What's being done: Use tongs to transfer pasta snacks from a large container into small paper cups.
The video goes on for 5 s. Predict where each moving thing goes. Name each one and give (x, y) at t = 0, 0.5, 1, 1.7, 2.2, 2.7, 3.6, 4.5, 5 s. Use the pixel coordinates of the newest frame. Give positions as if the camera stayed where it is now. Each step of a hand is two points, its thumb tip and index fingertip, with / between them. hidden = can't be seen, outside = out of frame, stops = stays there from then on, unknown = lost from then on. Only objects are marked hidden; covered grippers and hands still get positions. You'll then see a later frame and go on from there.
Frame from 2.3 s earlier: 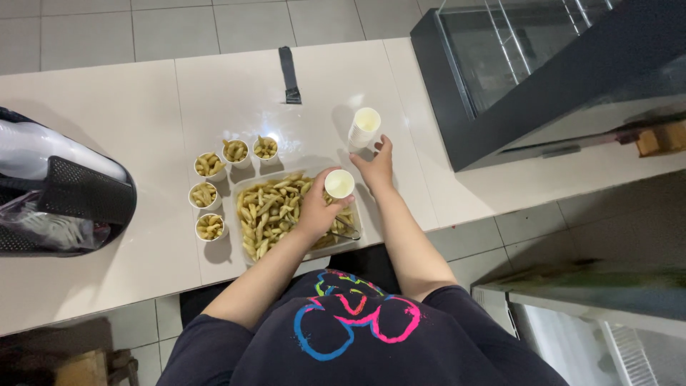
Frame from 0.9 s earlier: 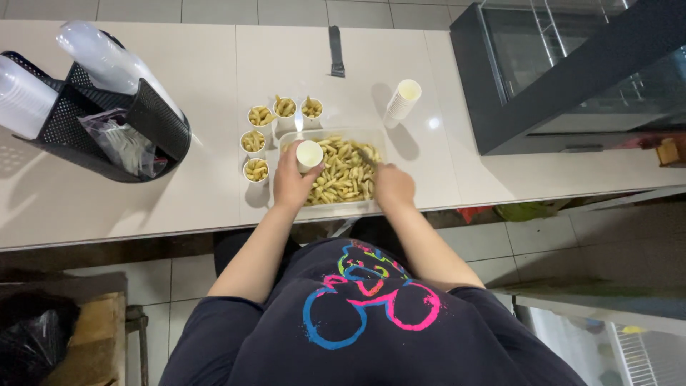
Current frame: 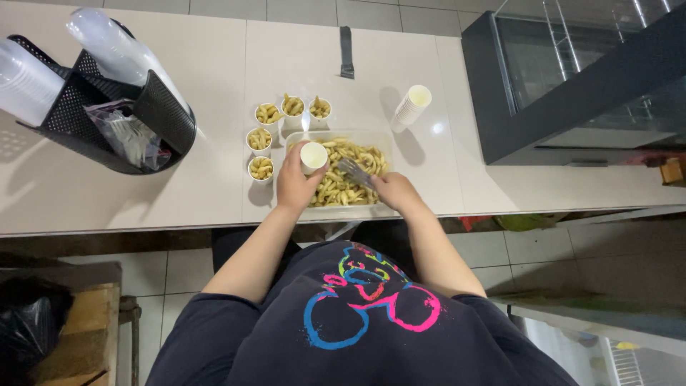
small white paper cup: (313, 157) (315, 157) (312, 158) (311, 160) (310, 162) (305, 160) (302, 156) (313, 162) (319, 172)
metal tongs: (358, 174) (358, 169) (371, 166) (352, 167) (360, 165) (340, 172) (377, 153) (373, 165) (366, 165)
left hand: (326, 166)/(307, 144) (328, 168)/(307, 146) (325, 168)/(306, 145) (322, 170)/(306, 148) (323, 171)/(307, 150) (317, 171)/(301, 145) (314, 164)/(296, 141) (319, 172)/(312, 147) (325, 179)/(321, 158)
right hand: (372, 178)/(380, 188) (372, 176)/(373, 181) (383, 177)/(387, 172) (367, 180)/(366, 170) (372, 177)/(374, 166) (356, 185)/(355, 169) (389, 169)/(391, 162) (386, 174)/(389, 174) (378, 176)/(382, 169)

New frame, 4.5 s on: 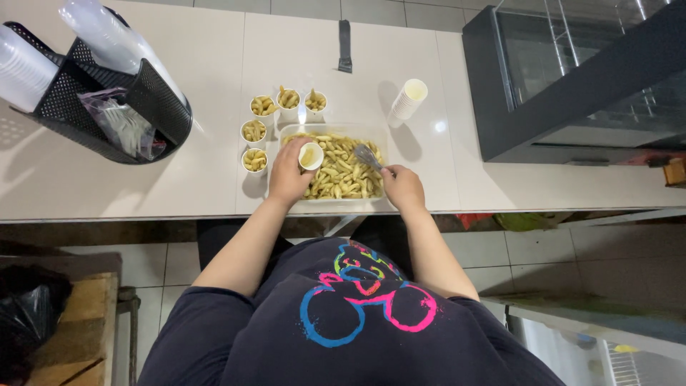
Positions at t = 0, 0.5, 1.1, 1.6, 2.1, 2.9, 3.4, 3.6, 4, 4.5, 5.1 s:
metal tongs: (371, 161) (363, 160) (365, 158) (356, 159) (349, 163) (332, 164) (331, 171) (333, 171) (328, 169) (336, 170) (385, 162)
left hand: (316, 166)/(309, 141) (321, 173)/(318, 152) (319, 168)/(297, 147) (323, 168)/(304, 145) (322, 169)/(305, 145) (317, 169)/(305, 142) (314, 170)/(302, 141) (314, 169)/(302, 142) (314, 170)/(308, 146) (310, 167)/(305, 144) (312, 171)/(316, 144)
right hand: (384, 170)/(387, 171) (375, 172)/(379, 165) (378, 171)/(382, 162) (370, 174)/(373, 163) (367, 178)/(364, 165) (357, 183)/(353, 168) (352, 188)/(351, 175) (351, 189)/(351, 175) (348, 190)/(347, 174) (355, 190)/(356, 175) (396, 175)/(401, 170)

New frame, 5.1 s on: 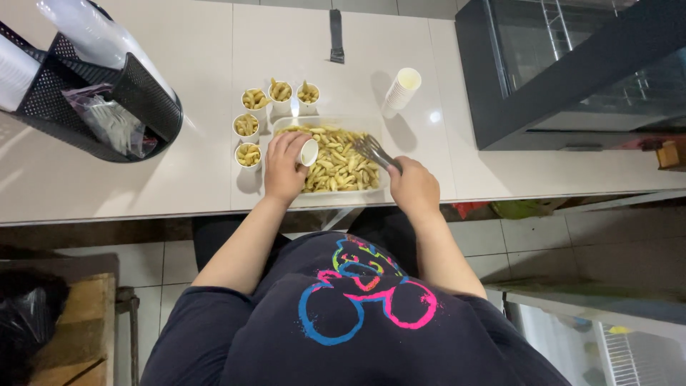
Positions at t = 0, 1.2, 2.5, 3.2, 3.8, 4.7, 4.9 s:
metal tongs: (378, 154) (366, 161) (338, 163) (384, 155) (360, 164) (368, 146) (368, 146)
right hand: (391, 167)/(395, 162) (384, 174)/(385, 170) (359, 175)/(359, 170) (393, 170)/(399, 161) (369, 178)/(375, 172) (376, 158)/(382, 154) (377, 158)/(381, 154)

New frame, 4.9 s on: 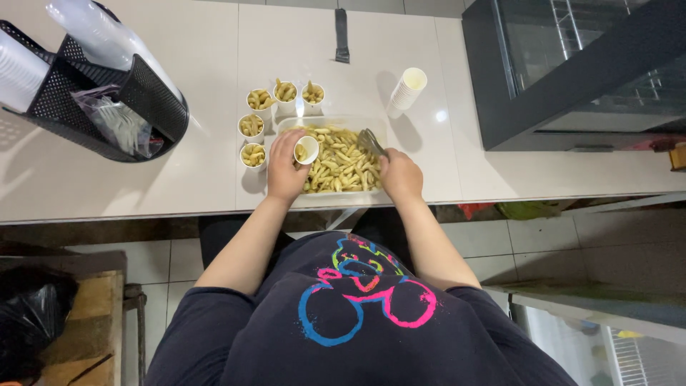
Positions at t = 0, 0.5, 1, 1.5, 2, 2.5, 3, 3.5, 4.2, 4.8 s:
metal tongs: (373, 145) (347, 146) (325, 152) (351, 135) (350, 139) (337, 140) (356, 141) (338, 135) (338, 137) (341, 155)
right hand: (382, 157)/(386, 153) (372, 162)/(369, 152) (343, 174)/(343, 157) (366, 161)/(370, 146) (356, 158)/(361, 141) (352, 147)/(350, 138) (369, 154)/(374, 154) (360, 156)/(358, 148) (354, 157)/(357, 144) (351, 168)/(355, 160)

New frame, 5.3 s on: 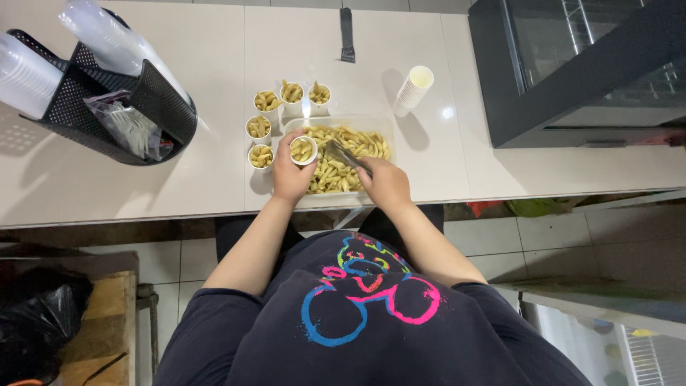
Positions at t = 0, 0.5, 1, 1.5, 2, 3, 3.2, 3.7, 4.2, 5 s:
metal tongs: (347, 157) (347, 140) (346, 147) (356, 142) (329, 155) (355, 163) (346, 168) (387, 183) (356, 183) (343, 173)
right hand: (358, 169)/(360, 161) (357, 156)/(362, 144) (357, 161)/(359, 154) (378, 160)/(379, 151) (343, 174)/(346, 162) (366, 174)/(369, 171) (359, 177)/(362, 175) (411, 182)/(406, 185) (373, 181)/(371, 184) (351, 170)/(349, 178)

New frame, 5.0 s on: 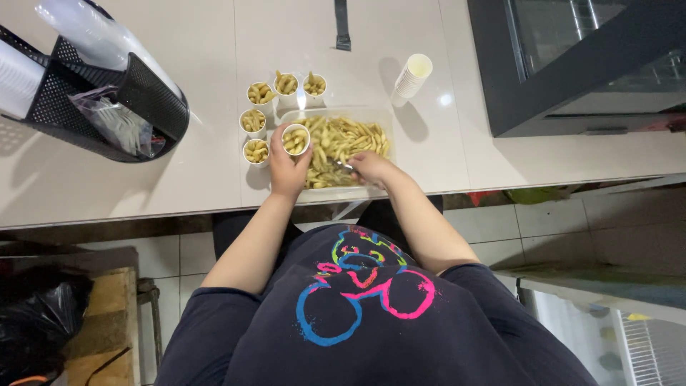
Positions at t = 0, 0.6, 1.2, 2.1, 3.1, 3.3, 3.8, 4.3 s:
small white paper cup: (295, 139) (297, 141) (299, 141) (303, 142) (307, 145) stops
metal tongs: (341, 165) (369, 141) (337, 143) (343, 130) (327, 145) (327, 147) (330, 138) (329, 140)
left hand: (310, 145)/(287, 125) (313, 148)/(289, 126) (313, 148)/(291, 125) (317, 150)/(296, 127) (320, 156)/(302, 127) stops
right hand: (349, 163)/(347, 170) (391, 147)/(391, 151) (358, 156)/(357, 149) (367, 145)/(365, 137) (352, 158)/(348, 147) (353, 160)/(350, 150) (359, 152)/(354, 137) (353, 153)/(349, 141)

